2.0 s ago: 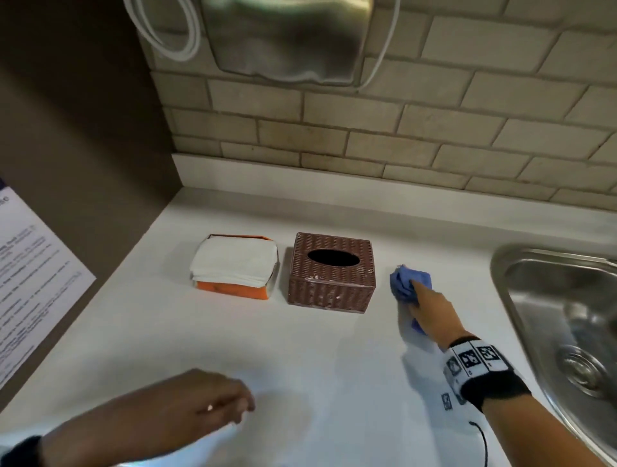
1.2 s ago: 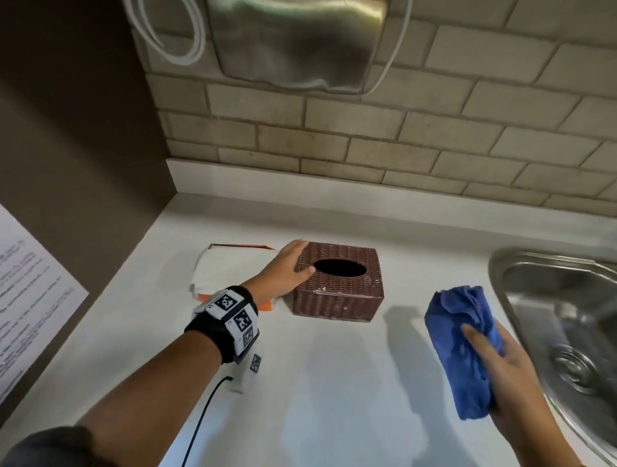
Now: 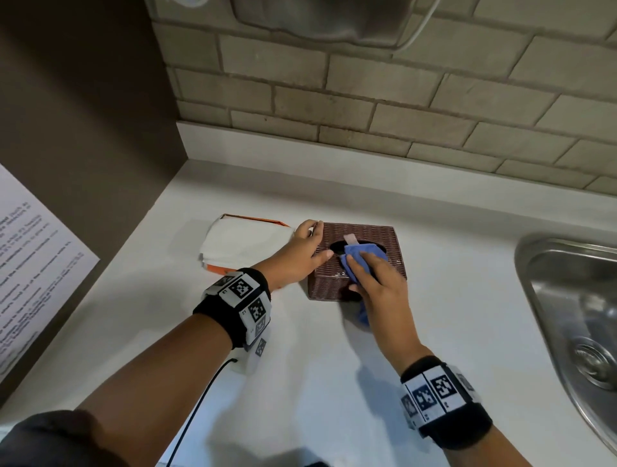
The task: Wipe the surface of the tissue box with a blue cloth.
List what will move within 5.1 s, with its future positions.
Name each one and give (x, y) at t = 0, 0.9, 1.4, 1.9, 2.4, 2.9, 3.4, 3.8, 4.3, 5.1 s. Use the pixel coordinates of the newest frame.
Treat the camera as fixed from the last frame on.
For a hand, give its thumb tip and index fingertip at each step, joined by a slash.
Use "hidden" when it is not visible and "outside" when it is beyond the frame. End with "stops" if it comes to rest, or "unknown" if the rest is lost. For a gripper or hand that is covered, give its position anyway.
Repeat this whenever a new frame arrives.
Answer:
blue cloth: (362, 262) (342, 291) (347, 290) (402, 245) (358, 264) (357, 268) (351, 267) (352, 268) (370, 276) (386, 271)
right hand: (358, 287)/(354, 257) (313, 309)/(337, 248) (352, 285)/(355, 251) (414, 234)/(416, 219) (350, 273)/(360, 247) (338, 291)/(359, 248) (348, 285)/(354, 256) (341, 292)/(351, 259) (388, 296)/(373, 274) (388, 290)/(388, 262)

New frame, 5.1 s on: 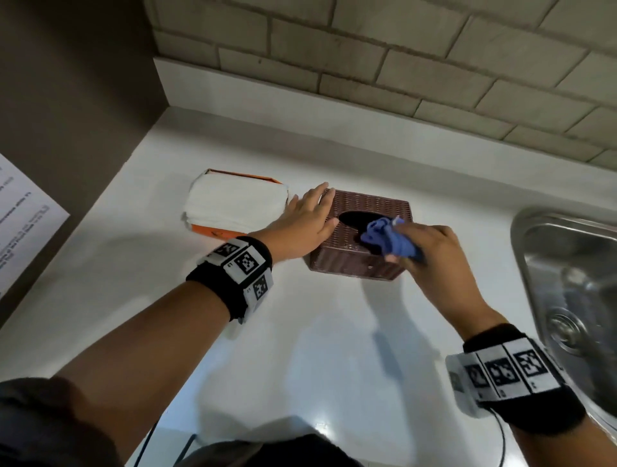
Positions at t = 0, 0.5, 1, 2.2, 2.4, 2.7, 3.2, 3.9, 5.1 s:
brown woven tissue box: (360, 235) (359, 232) (366, 230) (361, 233) (360, 234) (360, 233) (360, 235) (372, 238) (367, 238)
blue cloth: (389, 238) (378, 235) (354, 232) (379, 232) (373, 233) (363, 231) (386, 230) (402, 232) (379, 208)
left hand: (335, 219)/(330, 190) (335, 221)/(328, 193) (332, 225)/(327, 193) (335, 220)/(331, 193) (335, 222)/(331, 194) (334, 223)/(332, 195) (335, 220)/(333, 192) (358, 237)/(346, 206) (357, 272)/(329, 194)
right hand: (389, 258)/(391, 229) (372, 244)/(385, 223) (347, 239)/(359, 231) (368, 243)/(384, 231) (361, 248)/(377, 231) (351, 244)/(376, 225) (370, 242)/(394, 228) (396, 250)/(400, 229) (381, 215)/(382, 202)

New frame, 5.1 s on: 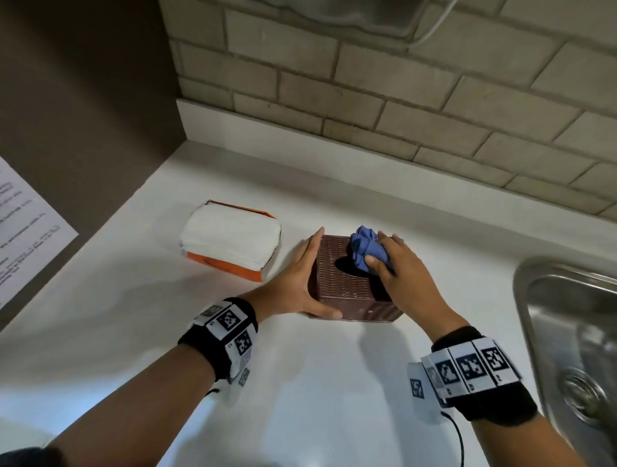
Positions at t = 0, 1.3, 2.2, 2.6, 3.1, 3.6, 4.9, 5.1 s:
brown woven tissue box: (354, 278) (367, 283) (361, 284) (363, 283) (364, 282) (363, 283) (361, 282) (367, 279)
blue cloth: (367, 248) (330, 246) (385, 297) (391, 296) (417, 269) (407, 277) (397, 275) (358, 283)
left hand: (340, 312)/(320, 231) (338, 316)/(329, 246) (338, 318)/(324, 241) (340, 319)/(324, 242) (340, 319)/(326, 243) (339, 319)/(329, 242) (343, 322)/(323, 244) (339, 320)/(318, 242)
right hand: (367, 256)/(372, 243) (342, 253)/(336, 240) (406, 327)/(388, 290) (405, 329)/(388, 287) (417, 275)/(413, 272) (406, 289)/(405, 278) (392, 290)/(392, 265) (358, 312)/(348, 275)

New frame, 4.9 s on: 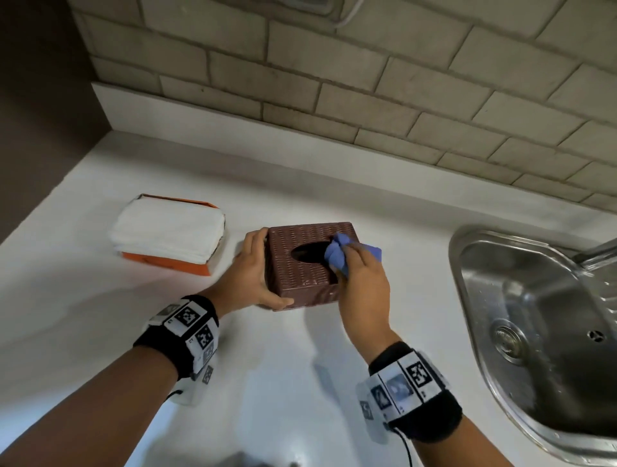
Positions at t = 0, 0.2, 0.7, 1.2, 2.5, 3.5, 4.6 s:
brown woven tissue box: (310, 264) (315, 261) (310, 264) (321, 257) (312, 266) (296, 262) (300, 262)
blue cloth: (342, 253) (306, 265) (348, 265) (271, 234) (413, 259) (336, 255) (338, 252)
left hand: (295, 304)/(271, 230) (291, 303)/(266, 229) (294, 304)/(270, 230) (294, 296)/(274, 246) (283, 256)/(285, 258) (273, 249)/(280, 261) (282, 252)/(282, 267)
right hand: (339, 268)/(337, 244) (309, 293)/(296, 258) (344, 284)/(342, 251) (272, 238)/(266, 226) (437, 241)/(427, 234) (321, 269)/(332, 240) (316, 267)/(334, 240)

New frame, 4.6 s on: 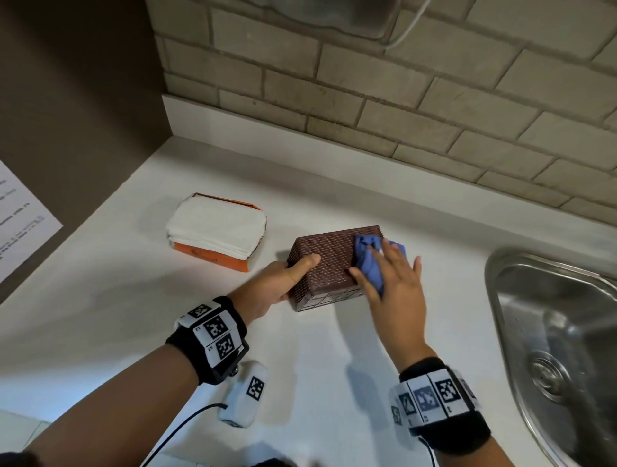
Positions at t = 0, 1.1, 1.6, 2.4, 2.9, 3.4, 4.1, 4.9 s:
brown woven tissue box: (334, 267) (342, 264) (341, 264) (339, 271) (343, 273) (349, 281) (347, 257) (352, 229)
blue cloth: (372, 259) (336, 273) (334, 256) (375, 271) (375, 278) (419, 300) (430, 281) (428, 264)
left hand: (317, 255)/(315, 270) (312, 256)/(312, 269) (309, 252)/(309, 270) (319, 268)/(316, 274) (327, 264)/(317, 267) (308, 275)/(316, 278) (314, 248)/(326, 246) (323, 216)/(357, 222)
right hand: (350, 272)/(368, 248) (316, 290)/(329, 262) (317, 267)/(328, 243) (344, 301)/(374, 259) (346, 303)/(373, 264) (423, 286)/(405, 267) (424, 272)/(412, 246) (401, 274)/(433, 221)

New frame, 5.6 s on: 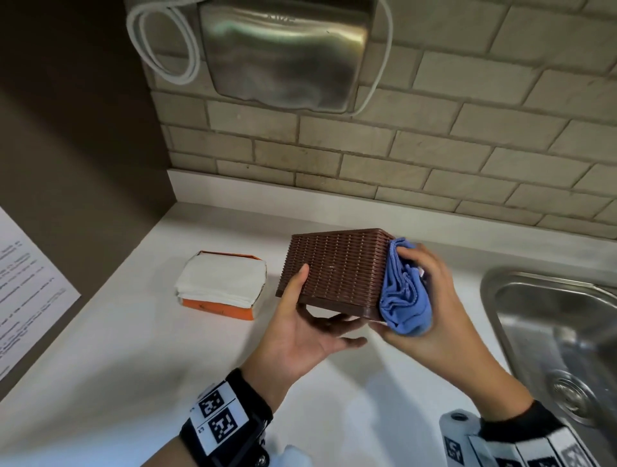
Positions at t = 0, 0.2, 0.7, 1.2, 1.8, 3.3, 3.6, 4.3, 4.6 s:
brown woven tissue box: (336, 272) (351, 273) (361, 286) (332, 284) (345, 310) (338, 317) (345, 316) (351, 318) (345, 309)
blue cloth: (404, 290) (428, 285) (428, 283) (348, 281) (395, 300) (374, 291) (397, 300) (398, 324) (400, 320)
left hand: (315, 266)/(342, 274) (313, 270)/(319, 266) (354, 332)/(345, 245) (360, 324)/(346, 249) (351, 354)/(324, 284) (322, 313)/(324, 287) (321, 310)/(325, 285) (369, 344)/(345, 270) (363, 330)/(340, 271)
right hand: (368, 332)/(396, 249) (388, 333)/(418, 251) (403, 336)/(407, 254) (370, 304)/(340, 303) (382, 309)/(384, 283) (369, 303)/(369, 277) (391, 285)/(379, 280) (403, 300)/(378, 295) (406, 303)/(382, 293)

